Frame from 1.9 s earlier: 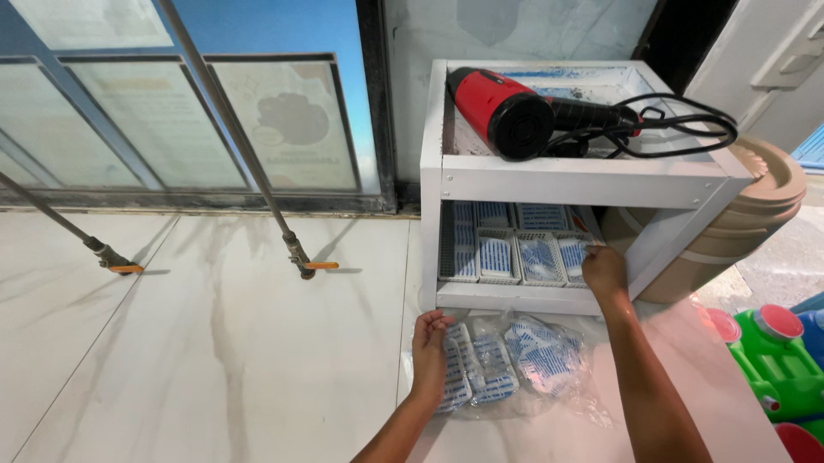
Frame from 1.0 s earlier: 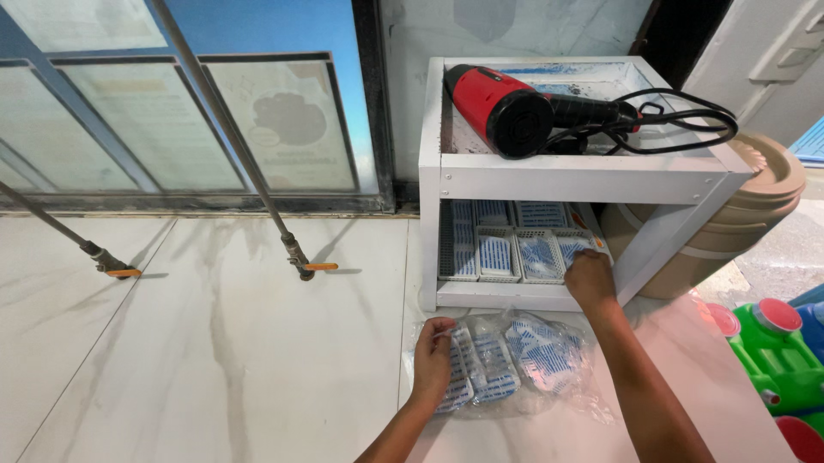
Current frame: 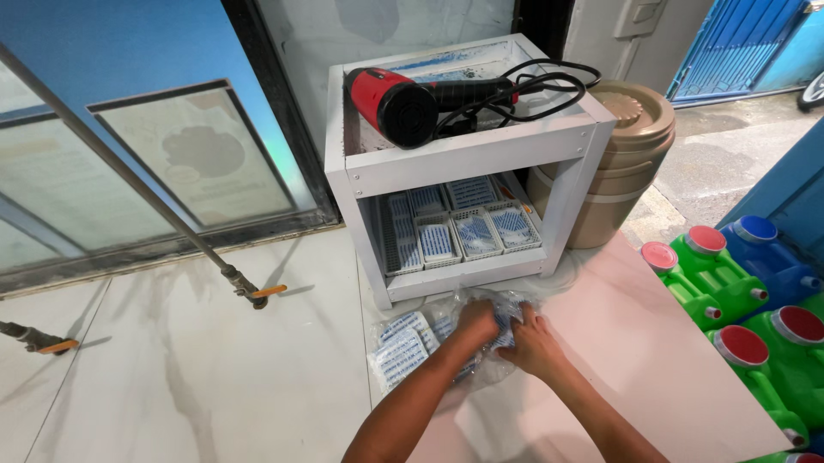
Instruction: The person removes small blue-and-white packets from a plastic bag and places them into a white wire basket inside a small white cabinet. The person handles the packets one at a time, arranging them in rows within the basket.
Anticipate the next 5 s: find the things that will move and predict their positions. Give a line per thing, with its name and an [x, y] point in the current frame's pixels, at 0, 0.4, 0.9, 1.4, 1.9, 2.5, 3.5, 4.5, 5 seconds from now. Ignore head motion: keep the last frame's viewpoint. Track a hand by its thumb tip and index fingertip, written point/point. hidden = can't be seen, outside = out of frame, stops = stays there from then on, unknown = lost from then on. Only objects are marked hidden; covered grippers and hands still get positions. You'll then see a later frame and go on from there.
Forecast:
small bunch of blue-and-white packets: hidden hidden [483, 311] [395, 335] [389, 325] [395, 330] [401, 326] [395, 331] [395, 330]
left hand: [495, 322]/[489, 310] [497, 314]/[490, 304] [482, 300]/[477, 304] [392, 327]/[377, 314] [372, 322]/[377, 319] [374, 320]/[381, 323] [391, 318]/[394, 312] [372, 321]/[372, 314] [371, 326]/[386, 319]
right hand: [501, 354]/[513, 324] [500, 346]/[510, 323] [505, 327]/[502, 315] [407, 343]/[403, 328] [397, 328]/[392, 313] [400, 341]/[393, 316] [407, 331]/[403, 313] [407, 327]/[403, 317] [407, 340]/[394, 319]

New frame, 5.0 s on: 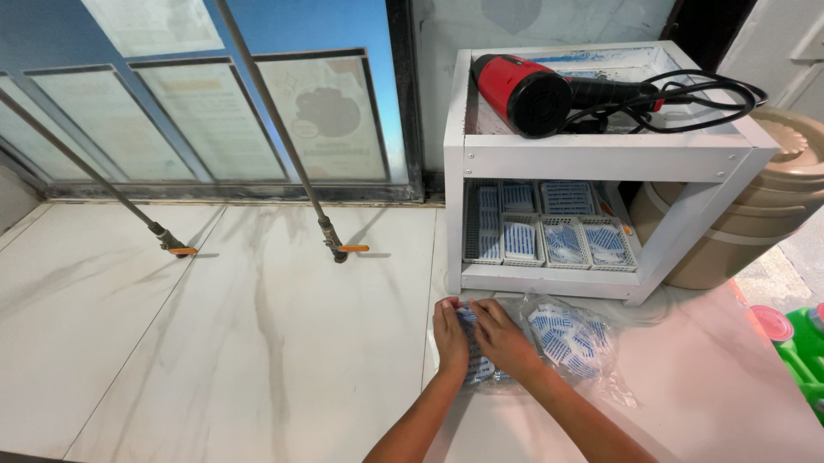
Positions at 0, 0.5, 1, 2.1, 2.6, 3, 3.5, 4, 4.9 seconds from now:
clear plastic bag of packets: [570, 341] [570, 341] [570, 341] [570, 341] [570, 341] [586, 342] [582, 347] [588, 345] [595, 344]
small bunch of blue-and-white packets: [466, 315] [468, 313] [462, 312] [562, 239] [561, 240] [568, 244] stops
left hand: [445, 304]/[459, 303] [460, 306]/[463, 303] [448, 309]/[456, 304] [463, 302]/[462, 288] [520, 310]/[527, 304] [549, 339]/[560, 334] [563, 348]/[563, 320] [562, 334]/[565, 321] [550, 324]/[547, 313]
right hand: [477, 327]/[469, 304] [476, 323]/[467, 300] [478, 323]/[463, 294] [560, 244]/[568, 243] [554, 256]/[554, 239] [594, 252]/[588, 249] [595, 365]/[593, 344] [585, 363]/[595, 348] [579, 355]/[582, 335]

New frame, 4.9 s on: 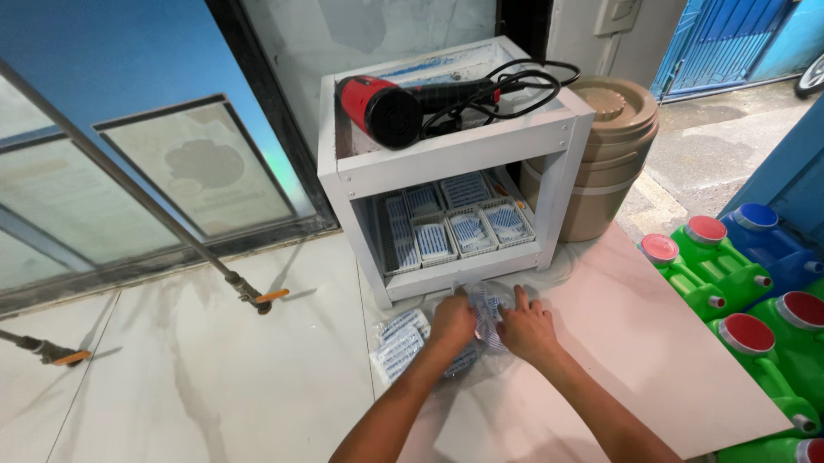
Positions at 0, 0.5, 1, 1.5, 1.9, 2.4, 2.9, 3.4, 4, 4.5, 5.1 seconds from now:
small bunch of blue-and-white packets: [482, 309] [476, 314] [459, 311] [450, 295] [450, 289] [448, 284] [449, 289] [453, 275] [472, 223] [466, 231] [465, 231]
left hand: [469, 310]/[465, 301] [465, 307]/[461, 303] [449, 313]/[455, 310] [446, 296]/[448, 290] [442, 287]/[445, 283] [442, 278]/[442, 272] [423, 270]/[432, 267] [432, 276]/[444, 272] [432, 272]/[429, 263] [422, 286]/[415, 268] [474, 321]/[482, 311]
right hand: [501, 331]/[500, 311] [486, 345]/[482, 302] [507, 333]/[502, 315] [466, 296]/[460, 279] [465, 291]/[465, 271] [468, 286]/[462, 278] [465, 288]/[457, 283] [470, 275]/[469, 273] [483, 235]/[482, 225] [471, 240]/[472, 241] [496, 241]/[484, 239]

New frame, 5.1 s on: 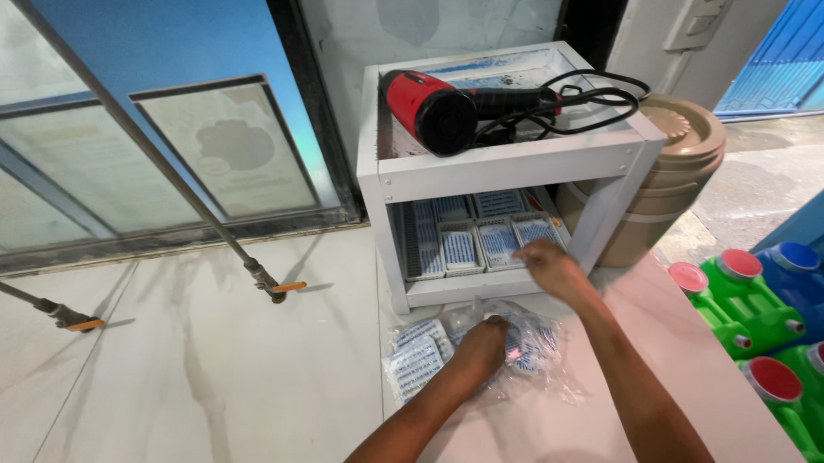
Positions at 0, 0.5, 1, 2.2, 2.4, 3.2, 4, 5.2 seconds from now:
clear plastic bag of packets: [525, 342] [528, 349] [529, 350] [537, 356] [536, 345] [543, 379] stops
handful of blue-and-white packets: hidden hidden hidden hidden [513, 321] [491, 323] [494, 330] [493, 334]
left hand: [498, 339]/[506, 329] [519, 346]/[511, 338] [521, 345]/[511, 332] [522, 341]/[515, 328] [514, 347]/[523, 337] [487, 333]/[484, 326] [481, 341]/[490, 331] [497, 345]/[499, 329]
right hand: [530, 259]/[517, 255] [510, 241]/[515, 240] [533, 260]/[525, 257] [535, 356]/[538, 339] [539, 351]/[539, 339] [500, 329]/[508, 317] [507, 339]/[506, 324] [513, 338]/[514, 339]

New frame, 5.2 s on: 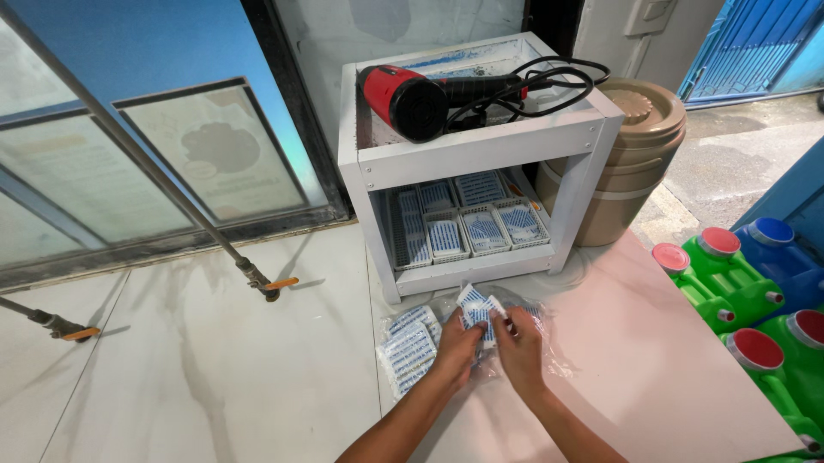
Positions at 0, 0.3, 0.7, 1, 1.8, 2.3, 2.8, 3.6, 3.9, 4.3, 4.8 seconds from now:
handful of blue-and-white packets: [478, 313] [483, 313] [478, 305] [489, 303] [492, 304] [486, 306] [480, 301] [477, 301] [478, 298] [484, 287] [485, 275]
left hand: [482, 323]/[483, 308] [485, 322]/[489, 308] [484, 318]/[485, 303] [489, 313]/[490, 296] [482, 321]/[485, 300] [481, 318]/[486, 308] [471, 304]/[475, 293] [472, 313]/[470, 285] [475, 309]/[471, 276] [468, 274]/[477, 280] [467, 260]/[469, 260]
right hand: [496, 314]/[497, 316] [505, 302]/[497, 307] [504, 313]/[500, 308] [508, 294]/[503, 300] [519, 288]/[514, 289] [505, 283]/[503, 287] [516, 268]/[512, 268] [486, 287]/[486, 277] [484, 283]/[480, 282] [493, 271]/[493, 266] [493, 271]/[496, 269]

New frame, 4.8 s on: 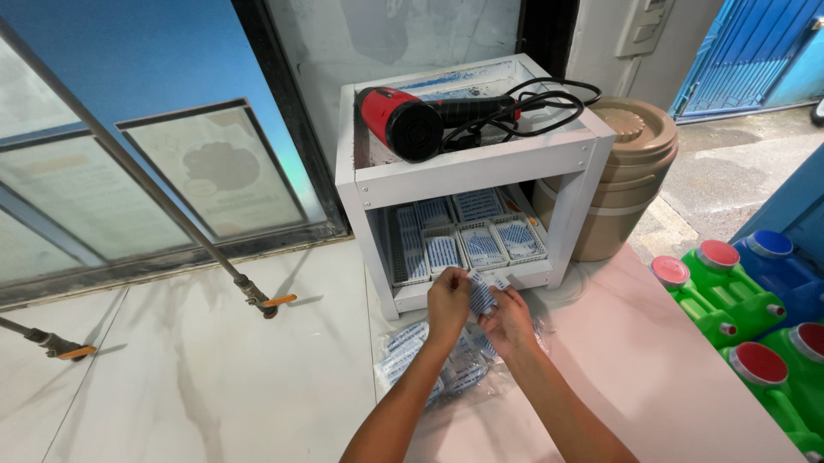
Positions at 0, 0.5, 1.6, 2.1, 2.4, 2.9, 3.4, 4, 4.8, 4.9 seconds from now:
handful of blue-and-white packets: [484, 292] [488, 290] [483, 274] [501, 283] [503, 284] [499, 289] [504, 279] [484, 266] [514, 236] [513, 240]
left hand: [466, 277]/[469, 277] [461, 287]/[465, 285] [472, 278]/[480, 265] [495, 303]/[500, 285] [471, 278]/[468, 253] [485, 303]/[488, 286] [490, 292]/[491, 275] [468, 269]/[469, 260] [443, 287]/[436, 268] [435, 290]/[428, 270]
right hand: [493, 287]/[495, 286] [497, 285]/[505, 284] [513, 267]/[500, 264] [531, 266]/[509, 274] [527, 256]/[496, 263] [520, 259]/[494, 266] [524, 266]/[493, 259] [485, 276]/[488, 259] [514, 235]/[516, 224] [522, 234]/[519, 221]

